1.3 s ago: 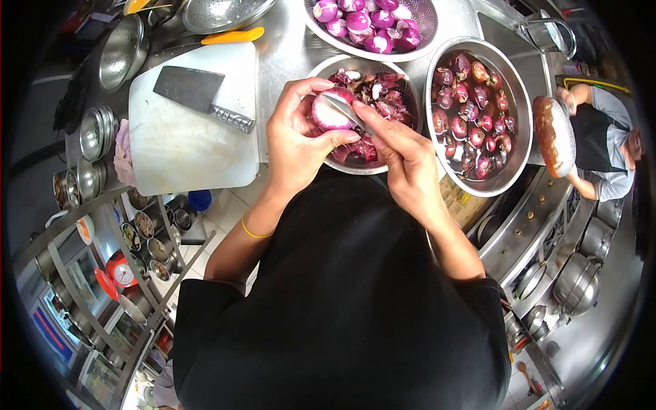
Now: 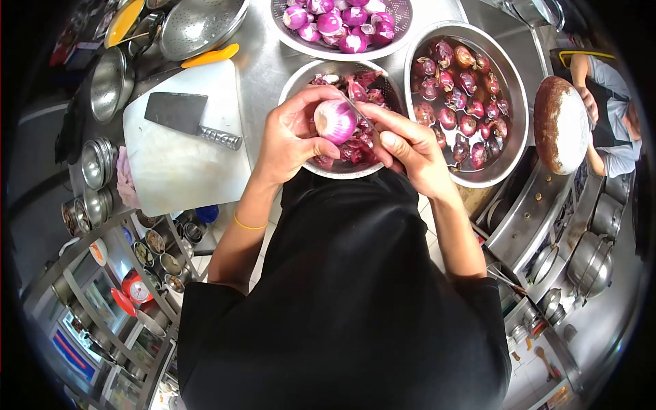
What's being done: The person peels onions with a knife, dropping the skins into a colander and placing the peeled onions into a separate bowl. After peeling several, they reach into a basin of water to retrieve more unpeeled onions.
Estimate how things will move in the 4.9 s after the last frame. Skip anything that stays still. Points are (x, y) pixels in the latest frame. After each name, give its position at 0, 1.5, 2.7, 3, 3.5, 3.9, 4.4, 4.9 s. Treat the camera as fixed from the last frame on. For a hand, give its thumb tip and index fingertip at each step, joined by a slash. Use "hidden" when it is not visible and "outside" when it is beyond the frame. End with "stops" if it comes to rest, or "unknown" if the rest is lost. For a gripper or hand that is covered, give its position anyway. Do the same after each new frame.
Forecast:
small paring knife: (358, 111) (339, 132) (367, 112) (373, 113) (386, 159) (465, 183) (531, 168) (534, 143)
purple onion with white patch: (334, 120) (322, 111) (326, 116) (312, 102) (329, 6) (375, 6) stops
red onion with brownish skin: (463, 56) (463, 56) (463, 56) (463, 56) (463, 56) (466, 59) (477, 37) (465, 88)
left hand: (343, 152)/(336, 89) (309, 127)/(327, 86) (323, 150)/(322, 91) (313, 123)/(307, 74) (347, 12)/outside (464, 60)/(472, 46) (498, 52)/(489, 36) (493, 105)/(485, 81)
right hand: (380, 137)/(360, 103) (364, 143)/(354, 96) (385, 135)/(367, 102) (387, 134)/(378, 96) (403, 168)/(410, 128) (470, 197)/(476, 159) (535, 180)/(537, 155) (529, 146)/(529, 117)

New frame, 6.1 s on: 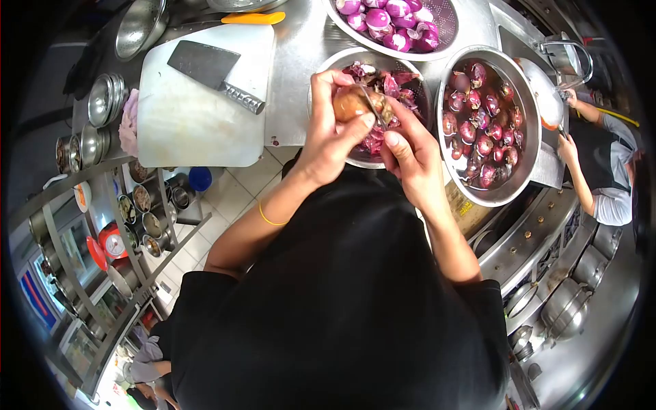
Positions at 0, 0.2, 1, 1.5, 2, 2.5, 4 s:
small paring knife: (375, 111) (375, 108) (401, 109) (420, 89) (353, 120) (358, 118) (389, 93)
red onion with brownish skin: (353, 105) (350, 103) (359, 102) (328, 98) (330, 104) (337, 111) (351, 88)
left hand: (369, 114)/(348, 78) (366, 109)/(350, 80) (353, 111)/(360, 74) (319, 101)/(330, 71) (327, 112)/(327, 80) (353, 128)/(332, 81) (357, 94)/(345, 58)
right hand: (385, 128)/(383, 100) (384, 125)/(378, 106) (412, 107)/(396, 110) (421, 96)/(417, 82) (363, 137)/(368, 102) (366, 134)/(359, 107) (401, 102)/(385, 93)

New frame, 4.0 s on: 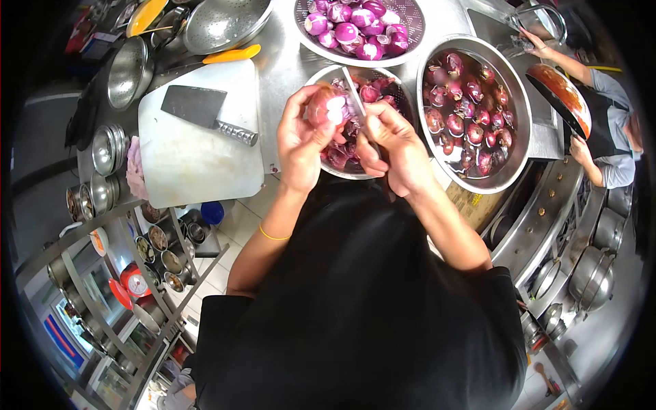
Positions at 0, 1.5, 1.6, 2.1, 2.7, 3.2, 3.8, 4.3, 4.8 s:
small paring knife: (360, 108) (328, 143) (331, 139) (344, 127) (388, 110) (379, 116) (380, 135) (385, 127) (338, 148)
red onion with brownish skin: (327, 109) (315, 122) (317, 122) (324, 132) (328, 130) (290, 126) (300, 129) (308, 126) (319, 132)
left hand: (330, 115)/(314, 83) (284, 114)/(325, 93) (287, 115)/(326, 93) (298, 121)/(329, 93) (324, 145)/(324, 94) (294, 142)/(276, 100) (303, 144)/(285, 102) (301, 135)/(301, 103) (309, 142)/(315, 108)
right hand: (373, 113)/(356, 108) (347, 155)/(331, 115) (349, 153)/(335, 112) (362, 142)/(347, 110) (395, 117)/(381, 91) (390, 124)/(389, 97) (387, 143)/(377, 117) (393, 146)/(390, 125) (353, 162)/(346, 132)

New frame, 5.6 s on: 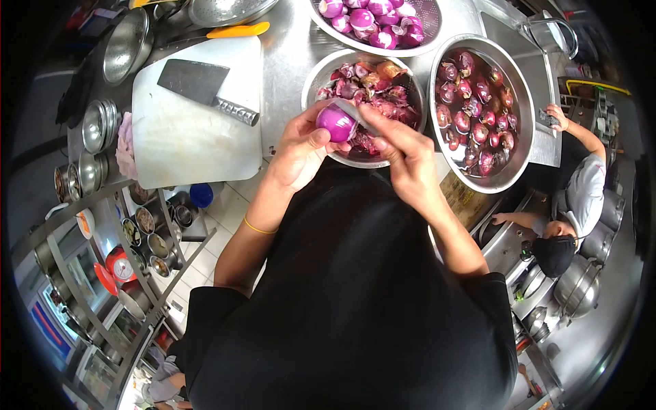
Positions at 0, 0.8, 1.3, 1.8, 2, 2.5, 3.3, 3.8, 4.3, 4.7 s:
small paring knife: (359, 118) (405, 121) (385, 121) (365, 115) (373, 104) (415, 94) (489, 173) (542, 186) (545, 151) (459, 129)
red onion with brownish skin: (336, 122) (342, 107) (339, 106) (336, 106) (339, 107) (325, 92) (428, 15) (424, 10) stops
dark red onion: (464, 63) (464, 63) (464, 63) (464, 63) (464, 63) (464, 63) (464, 63) (450, 58) (429, 65) (384, 91)
left hand: (322, 127)/(340, 99) (348, 112)/(358, 64) unknown
right hand: (379, 137)/(368, 106) (415, 141)/(428, 96) (399, 140)/(405, 94) (388, 138)/(374, 97) (393, 127)/(381, 92) (421, 115)/(416, 90) (493, 187)/(501, 147) (540, 200)/(549, 173) (543, 165)/(548, 151) (468, 148)/(473, 118)

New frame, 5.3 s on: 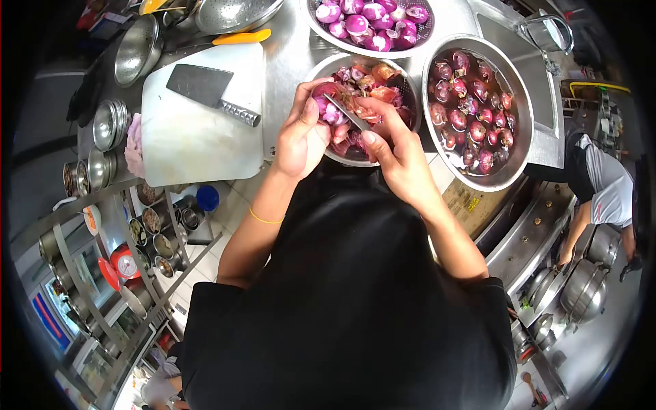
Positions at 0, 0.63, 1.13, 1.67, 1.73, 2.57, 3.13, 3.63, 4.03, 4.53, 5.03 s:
small paring knife: (353, 116) (342, 96) (340, 93) (344, 85) (345, 82) (390, 71) (338, 99) (374, 80) (356, 111) (345, 103) (345, 83)
left hand: (309, 93)/(331, 78) (325, 96)/(315, 65) (306, 72)/(322, 60) (334, 93)/(318, 58) (342, 97)/(321, 59) (311, 91)/(326, 70) (311, 95)/(315, 69) (323, 93)/(335, 67) (329, 98)/(322, 73) (348, 117)/(319, 80) (351, 116)/(322, 79)
right hand: (366, 133)/(365, 102) (349, 110)/(345, 82) (352, 107)/(348, 80) (353, 102)/(351, 81) (353, 97)/(351, 80) (396, 76)/(389, 80) (351, 114)/(342, 84) (379, 97)/(370, 74) (371, 125)/(375, 85) (355, 120)/(351, 99) (357, 96)/(350, 89)

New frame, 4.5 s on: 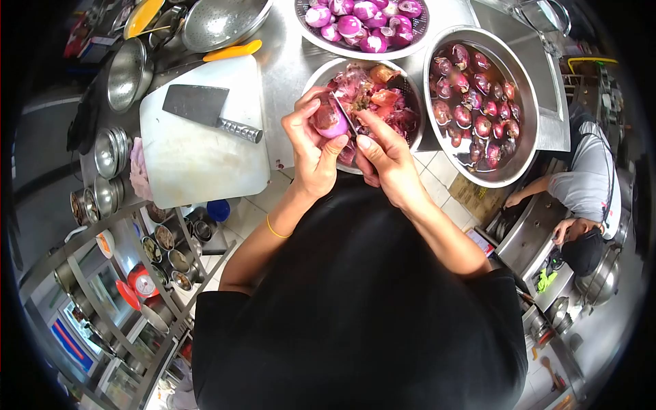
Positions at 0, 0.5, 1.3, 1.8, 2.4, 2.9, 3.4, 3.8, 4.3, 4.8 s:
small paring knife: (346, 117) (345, 98) (366, 114) (389, 95) (333, 122) (332, 121) (356, 91) (405, 89) (375, 114) (360, 107)
dark red onion: (329, 117) (329, 109) (330, 111) (304, 113) (316, 108) (313, 111) (317, 106) (319, 101) (330, 112) (342, 101)
left hand: (351, 135)/(316, 98) (354, 134)/(319, 99) (328, 116)/(322, 85) (287, 115)/(310, 93) (330, 120)/(309, 91) (327, 121)/(307, 94) (326, 117)/(309, 86) (331, 115)/(305, 85) (302, 103)/(335, 91) (311, 79)/(358, 77)
right hand: (358, 135)/(352, 111) (358, 111)/(350, 104) (377, 114)/(363, 110) (399, 109)/(391, 92) (351, 134)/(349, 99) (352, 127)/(339, 91) (366, 111)/(351, 80) (407, 108)/(399, 82) (393, 123)/(380, 80) (401, 125)/(370, 92)

